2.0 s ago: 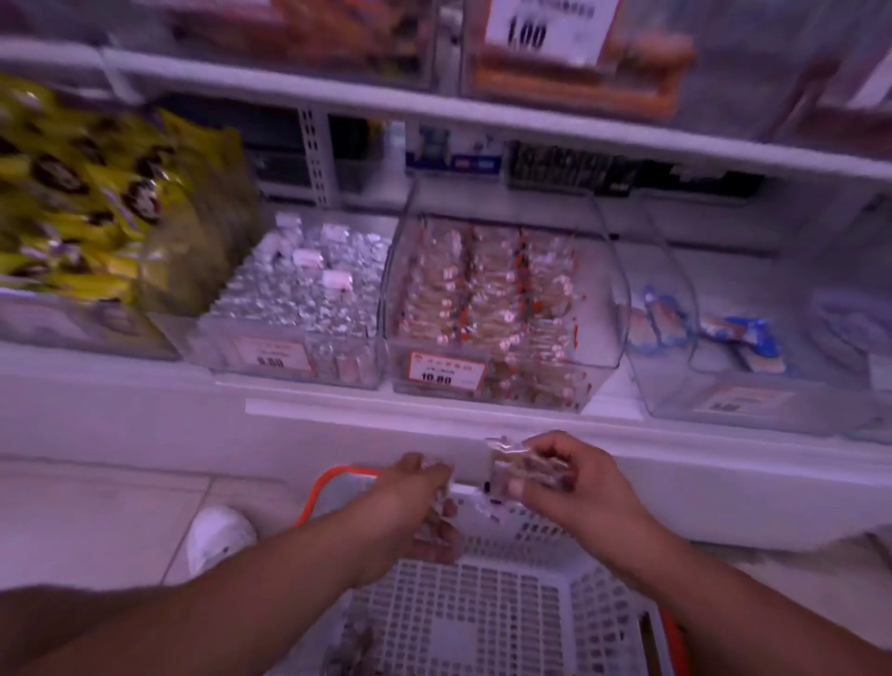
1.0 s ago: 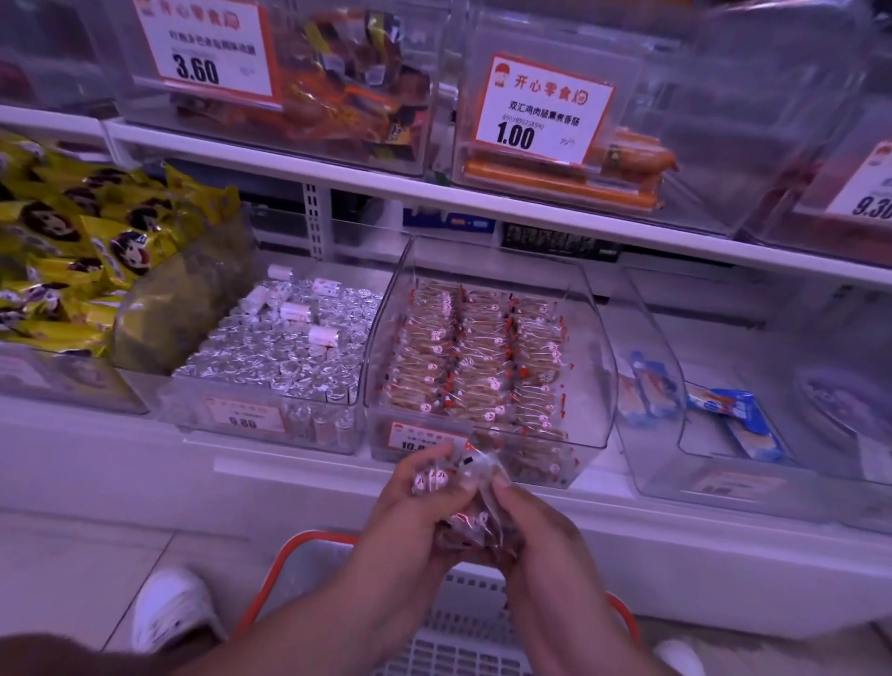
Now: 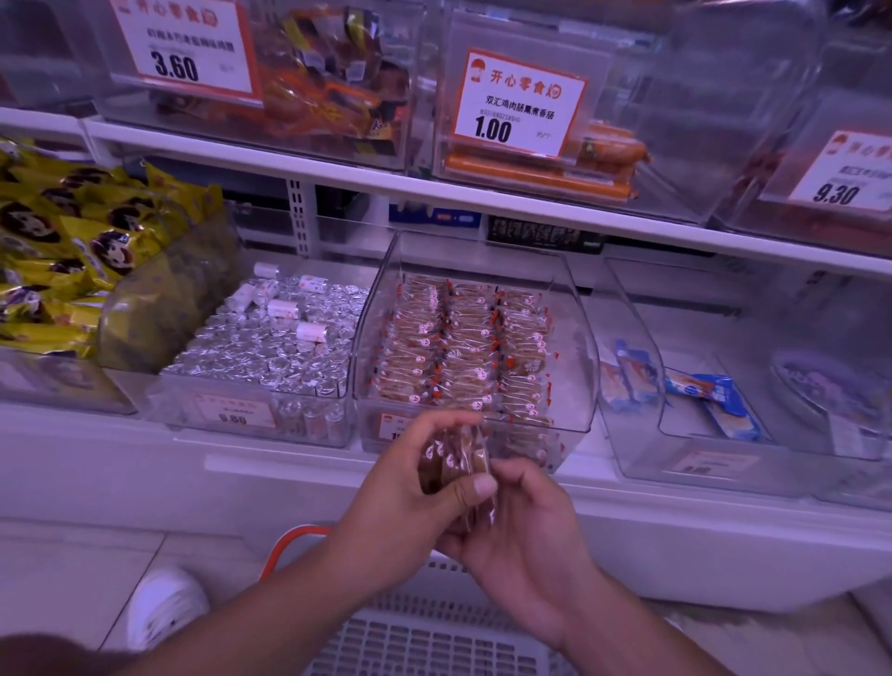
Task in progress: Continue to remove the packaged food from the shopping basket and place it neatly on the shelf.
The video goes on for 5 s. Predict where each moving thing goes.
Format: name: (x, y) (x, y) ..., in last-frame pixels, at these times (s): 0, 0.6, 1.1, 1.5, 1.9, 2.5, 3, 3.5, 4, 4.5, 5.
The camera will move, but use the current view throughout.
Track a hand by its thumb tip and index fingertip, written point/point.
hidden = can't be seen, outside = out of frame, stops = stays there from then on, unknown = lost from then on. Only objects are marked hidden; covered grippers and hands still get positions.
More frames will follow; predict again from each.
bunch of clear-wrapped brown snack packets: (457, 471) (456, 460) (511, 383) (536, 370) (532, 372) (531, 375) (526, 368) stops
small clear-wrapped brown snack packets: (474, 474) (475, 460) (525, 380) (543, 370) (538, 378) (536, 383) hidden hidden hidden hidden hidden
left hand: (495, 483)/(484, 419) (489, 461)/(473, 401) (535, 418)/(532, 363) (530, 392)/(553, 346) (528, 390)/(540, 338) (534, 379)/(547, 326) outside outside outside outside outside
right hand: (482, 464)/(426, 452) (482, 461)/(427, 437) (531, 401)/(498, 389) (692, 378)/(668, 353) (688, 382)/(656, 355) (632, 410)/(621, 383) outside outside outside outside outside

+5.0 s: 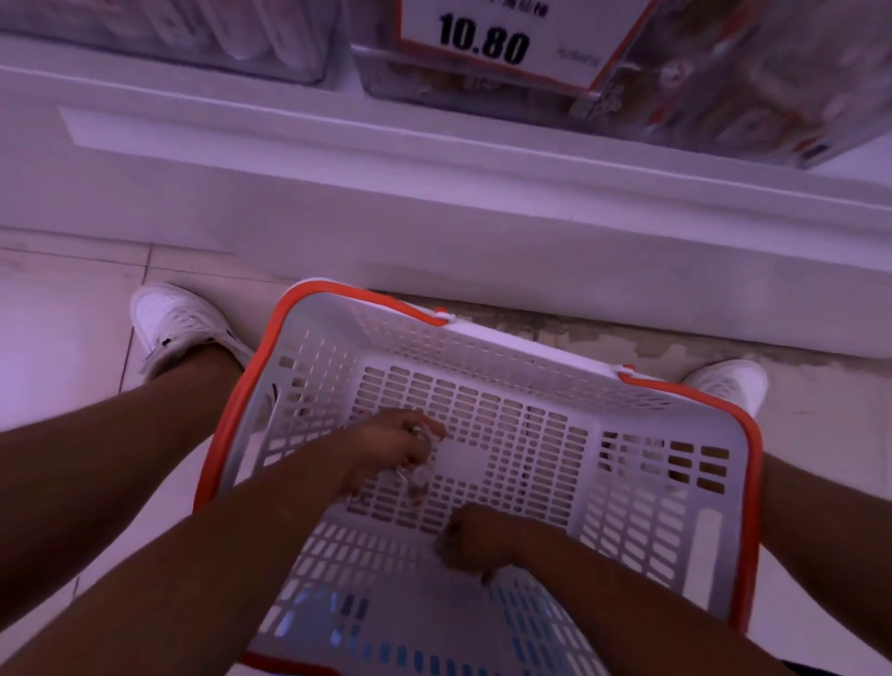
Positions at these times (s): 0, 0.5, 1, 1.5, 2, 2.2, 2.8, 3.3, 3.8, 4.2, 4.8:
bunch of clear-wrapped brown snack packets: (415, 471) (589, 424) hidden hidden hidden hidden hidden hidden hidden hidden hidden
left hand: (421, 457)/(445, 439) (533, 347)/(566, 301) (588, 156)/(602, 10) outside/(714, 80) unknown
right hand: (442, 552)/(451, 555) (565, 351)/(587, 297) (722, 200)/(693, 100) outside (847, 109)/outside (756, 193)/(768, 61) outside/(800, 109) unknown

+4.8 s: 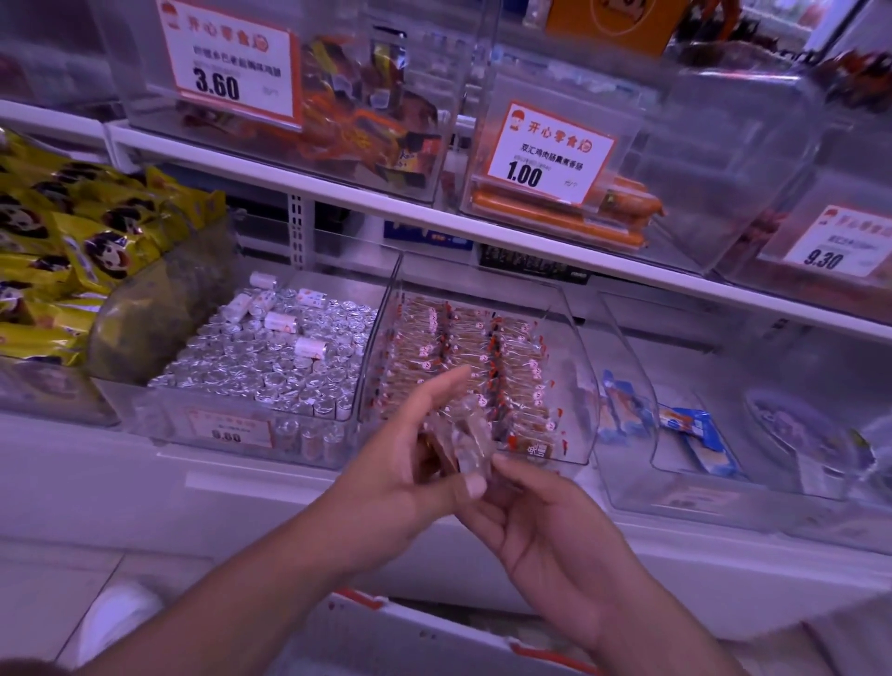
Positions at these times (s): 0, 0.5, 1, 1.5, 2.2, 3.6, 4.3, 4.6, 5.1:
bunch of clear-wrapped brown snack packets: (460, 449) (452, 471) (504, 405) (492, 430) hidden hidden hidden hidden hidden
left hand: (483, 484)/(473, 380) (435, 416)/(464, 409) (501, 398)/(507, 360) (492, 450)/(504, 416) (468, 492)/(500, 478) outside outside outside outside
right hand: (484, 461)/(449, 444) (444, 486)/(413, 499) (568, 429)/(557, 400) (559, 451)/(539, 423) (596, 498)/(566, 468) outside outside outside outside

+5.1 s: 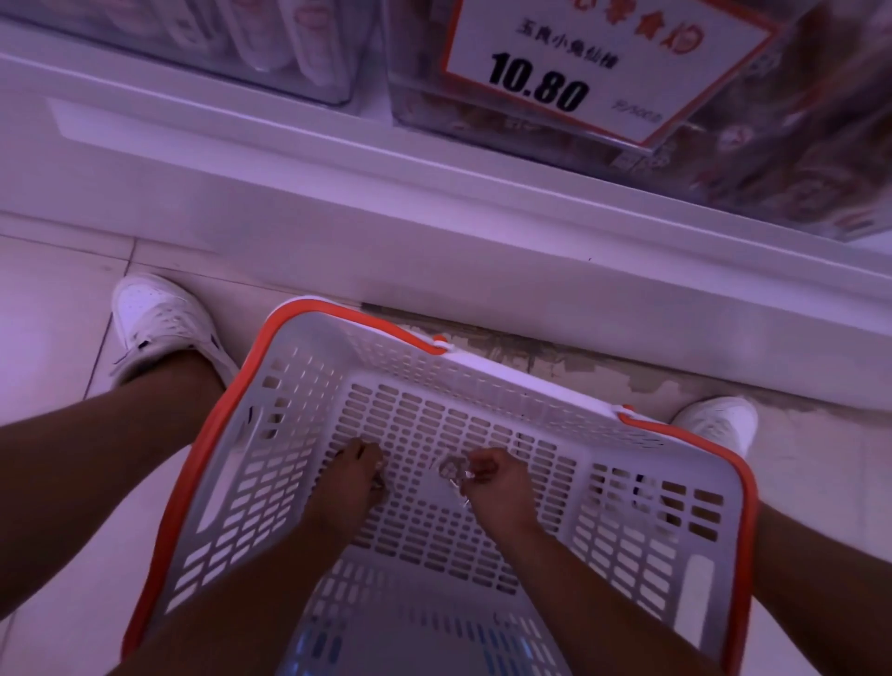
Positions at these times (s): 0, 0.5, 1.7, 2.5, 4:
bunch of clear-wrapped brown snack packets: (376, 482) (417, 451) hidden hidden hidden
left hand: (377, 501)/(377, 483) (439, 383)/(433, 396) unknown
right hand: (466, 483)/(463, 465) (411, 444)/(422, 435) unknown

